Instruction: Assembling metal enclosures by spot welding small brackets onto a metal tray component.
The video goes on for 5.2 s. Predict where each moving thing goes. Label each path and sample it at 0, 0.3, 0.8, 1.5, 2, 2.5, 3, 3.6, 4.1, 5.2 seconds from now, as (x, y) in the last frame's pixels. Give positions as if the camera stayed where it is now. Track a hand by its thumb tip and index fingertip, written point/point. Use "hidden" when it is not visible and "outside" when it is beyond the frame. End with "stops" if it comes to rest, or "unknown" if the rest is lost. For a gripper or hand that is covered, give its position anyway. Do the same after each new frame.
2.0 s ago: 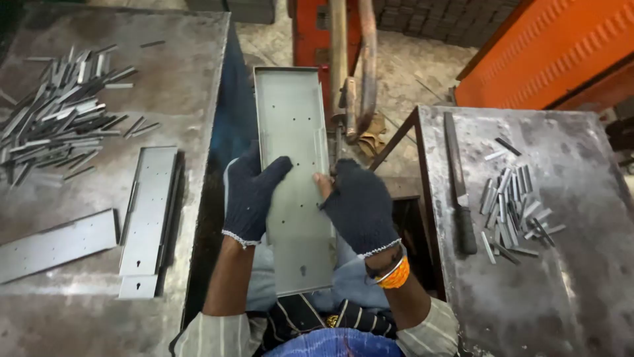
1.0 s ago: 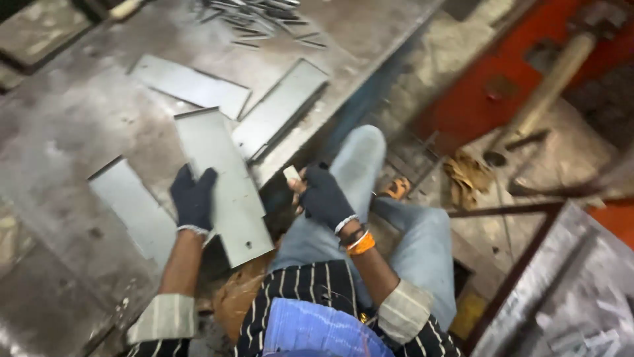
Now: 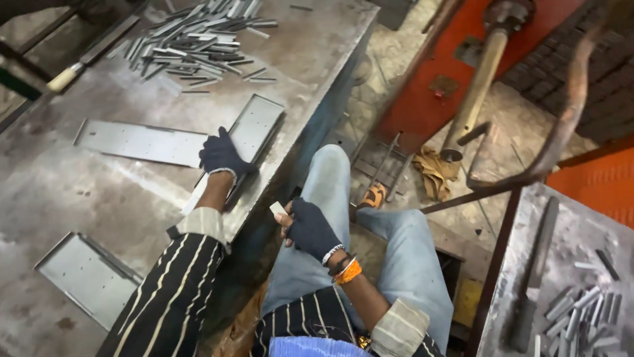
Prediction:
gray metal tray: (246, 137) (257, 126) (346, 182) (430, 240) (426, 217) (406, 207) (405, 197) (435, 209) (462, 212) (478, 176)
small flat metal strip: (278, 210) (318, 185) (413, 215) (433, 219) (448, 222) (424, 199) hidden hidden hidden hidden
small metal bracket: hidden hidden hidden hidden hidden (407, 197) (406, 202) (454, 195) (481, 189) (488, 188)
left hand: (257, 168)/(219, 127) (269, 156)/(219, 122) (325, 165)/(328, 156) (410, 206)/(410, 206) (402, 200)/(402, 195) (392, 201)/(391, 194) (389, 205)/(387, 203) (418, 214)/(412, 201) (444, 198)/(442, 186) (460, 153)/(463, 144)
right hand: (277, 215)/(284, 220) (319, 188)/(320, 191) (413, 219)/(408, 222) (535, 289)/(542, 293) (440, 237)/(454, 234) (428, 203)/(430, 202) (405, 214)/(410, 206) (446, 211)/(459, 197) (474, 203)/(485, 200) (480, 208)/(489, 202)

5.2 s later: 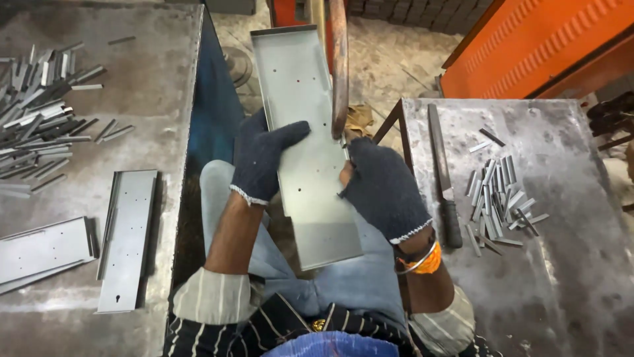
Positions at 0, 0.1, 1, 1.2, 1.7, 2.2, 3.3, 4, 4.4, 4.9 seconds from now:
gray metal tray: (305, 149) (308, 151) (321, 213) (314, 207) (181, 299) (172, 312) outside stops
gray metal tray: (127, 240) (127, 240) (127, 240) (127, 240) (127, 240) (127, 240) (127, 240) (160, 212) (226, 217) (278, 208)
small flat metal strip: hidden hidden hidden hidden hidden hidden (197, 264) (248, 209) (299, 207) hidden
small metal bracket: (344, 147) (346, 149) (353, 189) (349, 190) hidden hidden hidden hidden hidden hidden
left hand: (301, 127)/(305, 115) (304, 129)/(307, 117) (313, 197)/(313, 182) (303, 195)/(305, 186) (168, 292)/(163, 279) (155, 312)/(144, 306) (162, 247)/(104, 243) (131, 212)/(141, 208) (170, 199)/(213, 173) (255, 186)/(267, 181)
right hand: (345, 169)/(352, 159) (345, 170)/(354, 166) (360, 248)/(367, 247) (353, 238)/(360, 235) (187, 270)/(204, 260) (168, 283)/(181, 274) (201, 269)/(208, 267) (250, 215)/(251, 215) (300, 205)/(307, 206) (481, 231)/(490, 234)

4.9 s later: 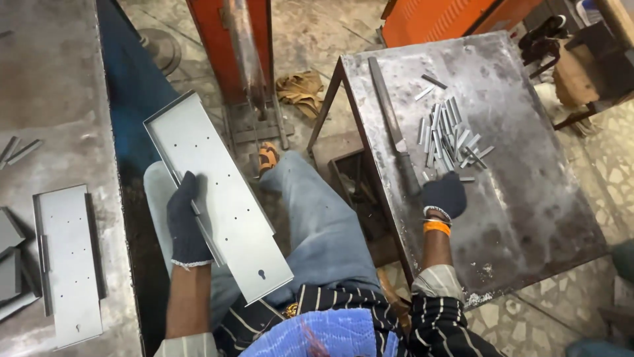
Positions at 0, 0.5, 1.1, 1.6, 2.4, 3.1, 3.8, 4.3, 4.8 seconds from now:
gray metal tray: (218, 196) (231, 197) (229, 199) (214, 188) (211, 209) (239, 190) (241, 190) (215, 139) (212, 175)
small metal bracket: hidden hidden hidden (232, 182) (252, 169) (283, 133) (284, 131) (280, 127) (275, 141)
left hand: (188, 178)/(203, 171) (202, 182)/(214, 179) (199, 183)/(213, 176) (231, 191)/(237, 179) (226, 197)/(229, 186) (254, 166)/(256, 153) (254, 165)/(256, 153) (230, 110)/(233, 102) (234, 141)/(232, 121)
right hand: (435, 180)/(443, 182) (432, 182)/(438, 184) (439, 176)/(444, 178) (250, 197)/(253, 178) (257, 181)/(267, 153) (287, 151)/(301, 156) (286, 151)/(302, 156) (283, 156)/(290, 148) (283, 183)/(284, 161)

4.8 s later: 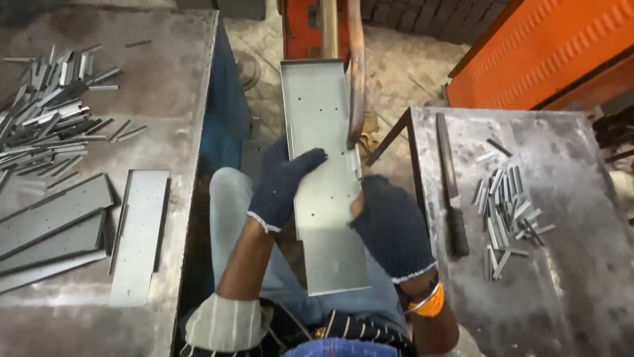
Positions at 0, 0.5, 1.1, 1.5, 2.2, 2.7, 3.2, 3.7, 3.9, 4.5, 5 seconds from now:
gray metal tray: (325, 177) (252, 220) outside stops
gray metal tray: (140, 236) (140, 236) (140, 236) (140, 236) (174, 236) (234, 212) (346, 212) (346, 202) (332, 188) (320, 188) (331, 204)
small flat metal strip: hidden hidden (199, 281) (209, 260) (228, 235) (314, 189) (381, 174) (428, 163) (340, 202) hidden hidden
small metal bracket: hidden hidden hidden hidden hidden hidden hidden hidden (331, 184) (327, 192) (350, 179)
left hand: (320, 154)/(320, 137) (243, 194)/(226, 178) outside (158, 255)/(115, 250) (200, 234)/(153, 229) (215, 186)/(221, 179) (325, 181)/(327, 180) (323, 188)/(323, 184) (324, 193)/(326, 187) stops
right hand: (357, 200)/(362, 181) (280, 190)/(296, 192) (213, 289)/(219, 278) (218, 267)/(226, 260) (234, 245)/(242, 244) (322, 200)/(318, 195) (480, 196)/(489, 201) (431, 182)/(435, 186) (342, 210)/(350, 197) (331, 202)/(336, 196) (352, 193)/(362, 201)

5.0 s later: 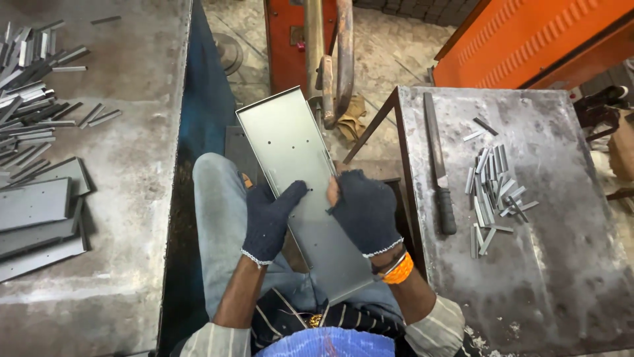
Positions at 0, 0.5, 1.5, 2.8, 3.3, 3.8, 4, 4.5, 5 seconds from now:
gray metal tray: (307, 193) (310, 168) (313, 151) (274, 166) (96, 341) outside stops
gray metal tray: (34, 204) (34, 204) (34, 204) (34, 204) (34, 204) (34, 204) (34, 204) (34, 204) outside
small flat metal strip: hidden hidden hidden hidden (175, 285) (181, 276) (172, 267) (174, 261) (182, 256)
small metal bracket: (328, 167) (338, 137) (342, 119) (308, 133) hidden hidden hidden hidden hidden
left hand: (300, 187)/(301, 179) (309, 160)/(303, 146) (309, 134)/(309, 122) (264, 154)/(262, 141) (84, 339)/(78, 335) (66, 325)/(33, 331) (101, 240)/(63, 233) (121, 217)/(97, 205) (75, 221)/outside
right hand: (330, 181)/(340, 189) (338, 154)/(351, 164) (340, 140)/(351, 147) (299, 151)/(317, 163) (181, 295)/(191, 283) (189, 285)/(196, 275) (177, 276)/(186, 266) (179, 267)/(188, 259) (186, 262)/(193, 257)

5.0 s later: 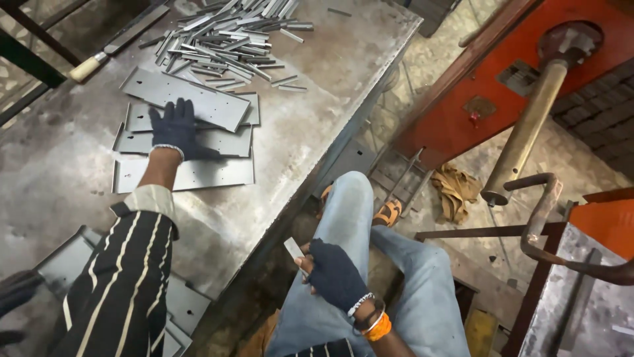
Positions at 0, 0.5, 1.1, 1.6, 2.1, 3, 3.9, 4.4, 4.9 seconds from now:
gray metal tray: (183, 174) (183, 174) (183, 174) (228, 207) (225, 256) hidden hidden (294, 298) (294, 298)
gray metal tray: (193, 143) (193, 143) (194, 160) (226, 194) (231, 242) hidden hidden (300, 282) (300, 282)
gray metal tray: (144, 118) (230, 103) (238, 110) (259, 123) (265, 144) (278, 195) stops
gray metal tray: (186, 99) (192, 126) (200, 134) (240, 165) (264, 171) (325, 197) (430, 263) (440, 264) (441, 262)
small flat metal strip: (294, 250) (290, 250) (230, 213) (262, 185) (278, 178) (454, 283) (471, 291) (483, 297) hidden
small metal bracket: hidden hidden hidden hidden hidden hidden hidden (476, 289) (491, 295)
left hand: (220, 155)/(189, 100) (225, 156)/(202, 132) (222, 130)/(198, 117) (241, 146)/(223, 148) (249, 159)/(246, 162) (328, 191)/(332, 181) (440, 243)/(440, 237) (444, 269)/(444, 262) (447, 274)/(445, 264)
right hand: (297, 259)/(300, 256) (293, 260)/(296, 257) (227, 210)/(237, 222) (258, 191)/(260, 198) (274, 181)/(280, 188) (454, 292)/(451, 290) (586, 350)/outside (467, 298)/(486, 295) (482, 300)/(497, 290)

